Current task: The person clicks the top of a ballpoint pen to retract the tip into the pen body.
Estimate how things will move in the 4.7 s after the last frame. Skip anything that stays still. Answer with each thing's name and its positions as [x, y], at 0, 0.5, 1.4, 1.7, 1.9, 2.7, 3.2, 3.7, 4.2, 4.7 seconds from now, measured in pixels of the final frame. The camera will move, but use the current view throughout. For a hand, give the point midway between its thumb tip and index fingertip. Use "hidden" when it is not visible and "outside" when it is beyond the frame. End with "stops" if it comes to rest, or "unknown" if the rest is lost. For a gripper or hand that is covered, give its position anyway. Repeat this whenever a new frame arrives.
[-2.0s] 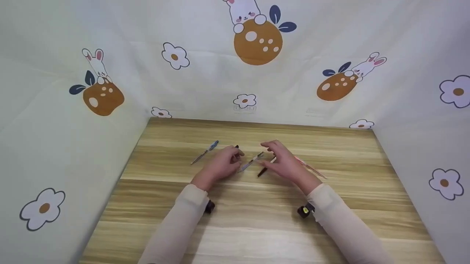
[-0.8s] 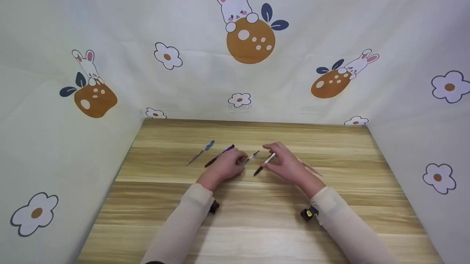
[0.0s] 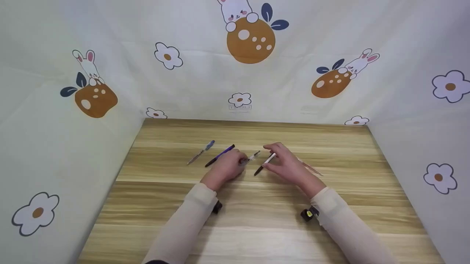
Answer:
clear gray pen: [248, 160] [250, 159] [256, 150] [259, 150] [260, 150] [262, 153] stops
left hand: [243, 165] [243, 165] [249, 159] [252, 160] [254, 161] [259, 162] [260, 161] [261, 161] [263, 161] [259, 162]
right hand: [260, 158] [262, 158] [265, 146] [265, 142] [264, 141] stops

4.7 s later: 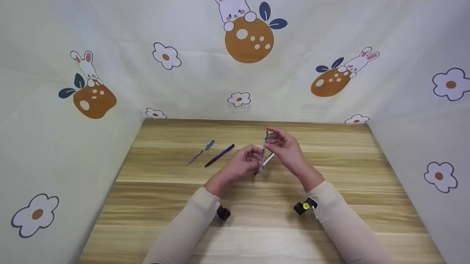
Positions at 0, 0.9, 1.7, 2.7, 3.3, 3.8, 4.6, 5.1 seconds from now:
clear gray pen: [264, 152] [253, 156] [243, 159] [238, 159] [237, 160] [237, 160] [234, 160] [232, 161]
left hand: [258, 161] [246, 164] [237, 164] [230, 162] [230, 163] [229, 162] [252, 161] [259, 164]
right hand: [262, 138] [266, 145] [267, 146] [269, 147] [268, 148] [270, 149] [281, 155] [283, 158]

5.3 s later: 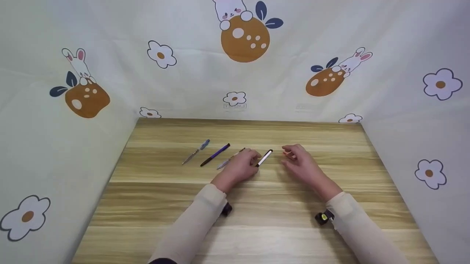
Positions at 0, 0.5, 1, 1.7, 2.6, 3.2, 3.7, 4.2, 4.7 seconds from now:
white and black pen: [261, 161] [261, 161] [261, 161] [263, 161] [267, 152] stops
left hand: [256, 165] [255, 167] [255, 168] [256, 167] [261, 159] stops
right hand: [279, 157] [280, 157] [281, 158] [281, 158] [280, 145] [273, 136] [266, 135] [263, 134] [262, 135]

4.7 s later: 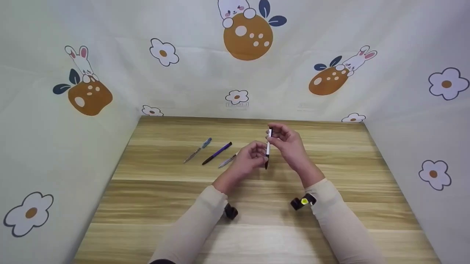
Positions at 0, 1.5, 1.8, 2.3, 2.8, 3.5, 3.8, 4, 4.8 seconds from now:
white and black pen: [268, 148] [268, 147] [267, 148] [261, 150] [257, 152] [251, 154] [249, 156] stops
left hand: [265, 156] [265, 155] [263, 157] [255, 159] [250, 161] [244, 162] stops
right hand: [264, 134] [264, 132] [265, 133] [270, 136] [274, 142] [279, 146] stops

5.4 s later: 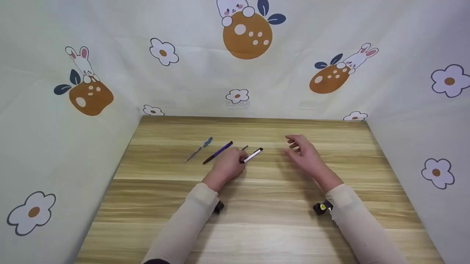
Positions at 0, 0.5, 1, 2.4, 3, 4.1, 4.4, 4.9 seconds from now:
left hand: [242, 164] [242, 162] [249, 157] [253, 158] [252, 159] [252, 159] [252, 159] [255, 156]
right hand: [283, 146] [285, 147] [289, 151] [300, 160] [302, 162] [301, 163] [297, 161] [288, 160]

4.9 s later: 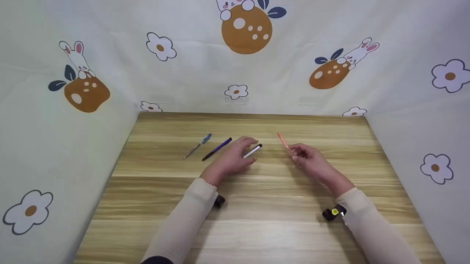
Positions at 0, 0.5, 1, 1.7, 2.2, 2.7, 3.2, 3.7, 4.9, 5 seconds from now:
orange pen: [288, 149] [282, 150] [274, 151] stops
left hand: [254, 152] [258, 146] [262, 141] [268, 138] [269, 139] [270, 139] [270, 139] [271, 138] [265, 141] [263, 142]
right hand: [288, 156] [280, 157] [273, 161] [268, 161] [267, 162] [266, 162] [266, 160] [267, 160] [270, 160] [272, 160]

